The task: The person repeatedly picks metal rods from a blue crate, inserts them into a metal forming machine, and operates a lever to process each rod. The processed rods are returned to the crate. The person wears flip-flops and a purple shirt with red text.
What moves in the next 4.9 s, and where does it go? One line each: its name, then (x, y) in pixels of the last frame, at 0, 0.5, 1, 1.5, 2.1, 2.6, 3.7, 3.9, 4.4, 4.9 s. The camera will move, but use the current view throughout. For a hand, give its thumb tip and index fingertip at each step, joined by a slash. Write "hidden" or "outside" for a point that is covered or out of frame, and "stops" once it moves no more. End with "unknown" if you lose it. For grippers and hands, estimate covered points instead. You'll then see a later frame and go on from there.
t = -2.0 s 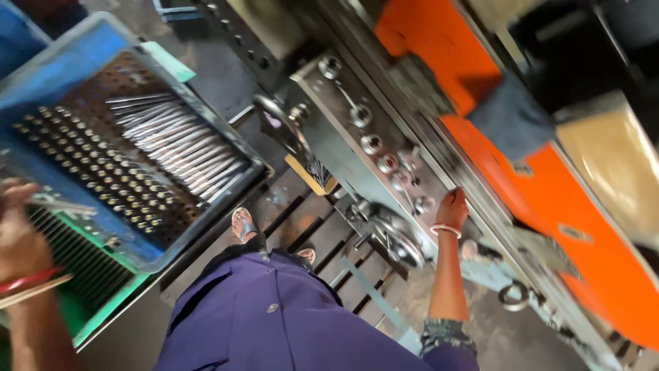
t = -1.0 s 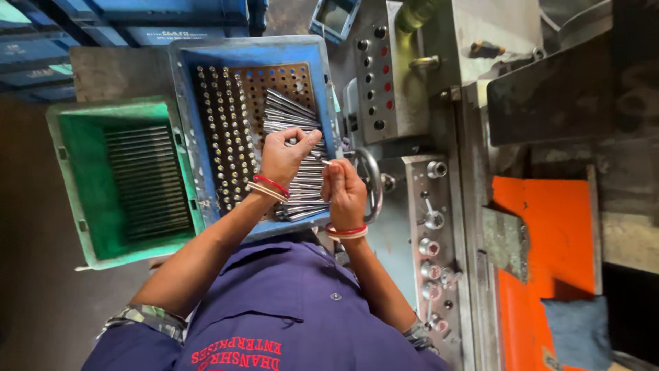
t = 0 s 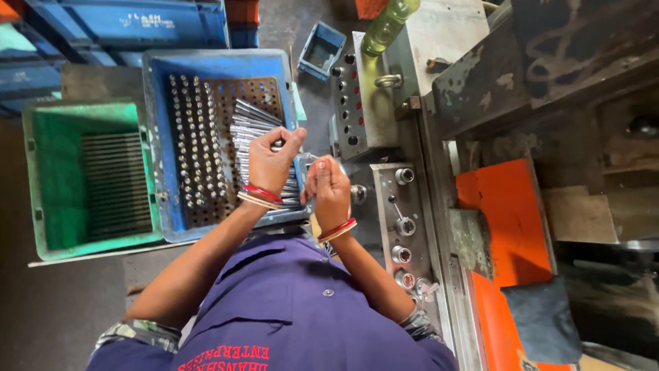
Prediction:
shiny steel rod: (293, 153) (267, 169) (212, 131) (217, 198) hidden hidden hidden hidden hidden hidden
shiny steel rod: hidden hidden hidden hidden (264, 184) (295, 182) (312, 192) (313, 200) (284, 158) (296, 162)
small metal hex key: (312, 158) (274, 174) (290, 184) (289, 194) (288, 187) hidden (317, 217) (314, 218) hidden hidden
small metal rod clamp: (278, 144) hidden hidden hidden (219, 172) (277, 171) (295, 176) (302, 185) (308, 160) (314, 140)
left hand: (301, 131)/(296, 149) (280, 149)/(268, 165) (231, 129)/(229, 142) (217, 200)/(217, 207) (244, 171)/(238, 176) (280, 157)/(285, 163) (321, 182)/(309, 199) (328, 187)/(317, 202) (293, 126)/(295, 140) (327, 128)/(326, 130)
right hand: (324, 158)/(312, 175) (277, 177)/(289, 179) (294, 195)/(292, 189) (295, 204)/(293, 197) (285, 200)/(286, 189) (309, 199)/(317, 199) (317, 219)/(323, 208) (312, 226)/(316, 241) (342, 255)/(342, 275) outside

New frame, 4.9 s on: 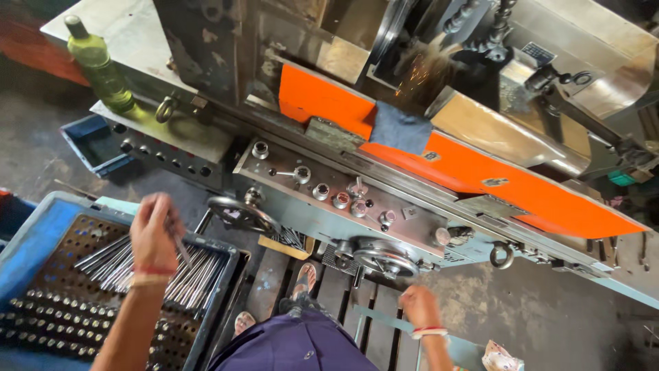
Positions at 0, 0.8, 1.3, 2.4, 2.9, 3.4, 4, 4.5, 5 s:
long dark machine lever: (589, 122) (587, 144) (591, 155) (588, 150) (593, 159) (597, 164) (592, 160) (610, 164) (591, 163)
shiny steel rod: (179, 245) (396, 104) (397, 133) (420, 118) (424, 109) (421, 112) (425, 110) (426, 96) (427, 81)
small metal rod clamp: (168, 218) hidden hidden hidden hidden hidden hidden (398, 73) (390, 83)
left hand: (164, 201)/(167, 202) (425, 49)/(423, 50) (425, 103)/(422, 105) (441, 63)/(439, 69) (419, 51)/(423, 63) (422, 56)/(424, 71) (408, 54)/(415, 60) (407, 65)/(410, 70) (404, 61)/(402, 62)
right hand: (405, 296)/(407, 296) (650, 173)/(655, 196) (653, 178)/(652, 213) (655, 180)/(652, 215) outside outside (656, 211)/(650, 240) outside outside/(655, 247)

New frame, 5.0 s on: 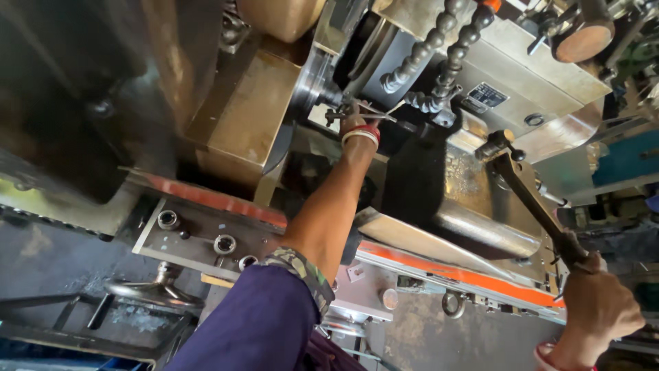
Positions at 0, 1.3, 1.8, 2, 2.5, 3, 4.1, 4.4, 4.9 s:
shiny steel rod: (373, 109) hidden (43, 331) (23, 354) outside outside outside hidden hidden
shiny steel rod: hidden hidden hidden hidden hidden hidden outside outside (78, 364)
small metal hex key: hidden hidden (85, 321) (71, 323) hidden hidden hidden hidden hidden
small metal rod clamp: (336, 114) (346, 92) (346, 92) hidden hidden hidden hidden hidden hidden
small metal rod clamp: hidden (18, 264) (25, 325) (12, 345) outside outside outside outside (62, 332)
left hand: (348, 95)/(348, 94) (36, 242)/(40, 250) (40, 296)/(52, 315) (25, 315)/(29, 332) outside/(6, 370) outside outside outside (42, 347)/(62, 338)
right hand: (599, 259)/(592, 296) (173, 278)/(180, 252) (89, 301)/(82, 311) (74, 311)/(77, 333) (35, 355)/(41, 355) outside outside outside outside

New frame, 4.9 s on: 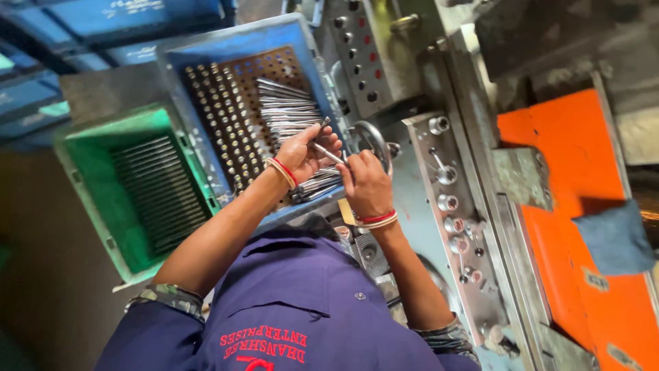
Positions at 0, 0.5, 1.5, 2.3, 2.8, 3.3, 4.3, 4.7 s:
shiny steel rod: (327, 154) (351, 156) (353, 151) (255, 180) (294, 173) (332, 138) (497, 207) (543, 227)
small metal hex key: hidden hidden hidden (398, 259) (395, 277) hidden hidden hidden
small metal rod clamp: (321, 128) (335, 131) (346, 129) (311, 158) (297, 169) (350, 103) hidden hidden
left hand: (316, 125)/(327, 131) (348, 126)/(351, 129) (376, 125)/(364, 144) (304, 186)/(296, 184) (306, 181)/(300, 170) (364, 109)/(364, 114) (651, 213)/(646, 216) (625, 224)/(623, 219)
right hand: (340, 165)/(350, 166) (348, 181)/(360, 181) (375, 170)/(377, 200) (399, 266)/(391, 285) (393, 280)/(386, 297) (443, 360)/(447, 362) outside outside

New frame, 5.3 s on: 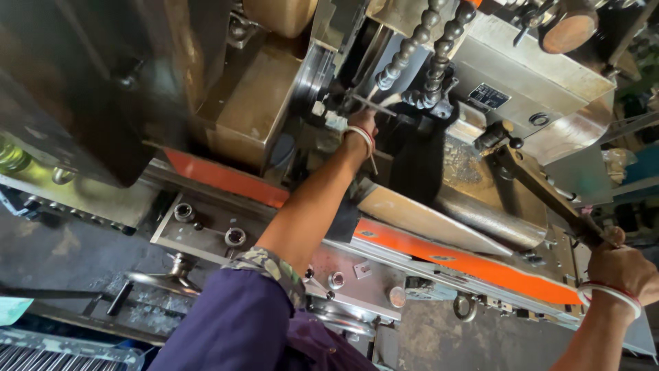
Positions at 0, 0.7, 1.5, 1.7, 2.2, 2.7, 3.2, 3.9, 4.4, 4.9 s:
long dark machine lever: (551, 196) (553, 203) (566, 206) (566, 206) (567, 202) (571, 203) (567, 205) hidden hidden hidden
shiny steel rod: (375, 106) (375, 106) (385, 113) (385, 113) (376, 132) (373, 119) (373, 116) (230, 202) (79, 294) (33, 327)
shiny steel rod: (372, 162) (374, 148) (380, 152) (382, 152) (390, 148) (381, 114) (382, 110) (321, 118) hidden hidden
small metal rod clamp: hidden hidden (353, 103) (355, 98) (349, 107) (343, 115) (344, 115) (241, 122) (54, 289) (31, 319)
left hand: (375, 101)/(377, 110) (367, 89)/(370, 102) (364, 87)/(376, 95) (363, 90)/(364, 94) (367, 117)/(375, 117) (361, 100)/(361, 101) (359, 99)/(364, 102) (258, 135)/(238, 113) (60, 266)/(77, 280) (50, 294)/(66, 307)
right hand: (618, 237)/(614, 267) (622, 244)/(620, 274) (633, 243)/(632, 273) (631, 249)/(628, 279) (639, 241)/(627, 261) (642, 244)/(631, 262) (613, 257)/(650, 253) (226, 253)/(225, 239) (140, 273)/(149, 275) (62, 311)/(79, 316)

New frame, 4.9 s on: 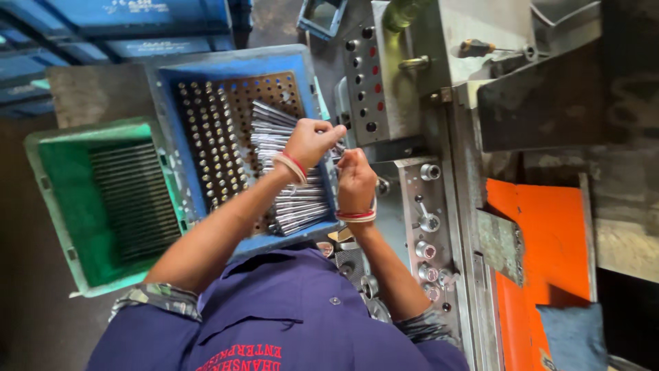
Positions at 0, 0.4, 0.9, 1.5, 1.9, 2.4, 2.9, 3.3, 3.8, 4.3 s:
shiny steel rod: (332, 146) (297, 155) (236, 200) hidden hidden hidden hidden hidden hidden hidden
shiny steel rod: hidden hidden hidden (297, 199) (278, 184) (299, 189) (309, 187) (305, 196) (254, 146) (265, 208)
small metal hex key: (339, 155) (325, 174) (312, 192) hidden hidden hidden (319, 205) (313, 210) (356, 284) (384, 332)
small metal rod clamp: (320, 132) (285, 137) (271, 142) (253, 149) (241, 154) (282, 152) (290, 170) (294, 178) (252, 124) (271, 175)
left hand: (344, 134)/(336, 147) (304, 120)/(304, 139) (235, 202)/(235, 207) (231, 207)/(228, 209) (244, 135)/(242, 161) (301, 140)/(302, 145) (316, 171)/(310, 183) (322, 181)/(311, 196) (252, 102)/(259, 112) (281, 175)/(276, 175)
right hand: (345, 155)/(342, 165) (308, 166)/(308, 165) (320, 201)/(317, 198) (295, 205)/(294, 194) (294, 205)/(300, 205) (298, 210)/(312, 213) (320, 211)/(322, 201) (312, 218)/(314, 228) (382, 247)/(378, 271) (380, 338)/(367, 357)

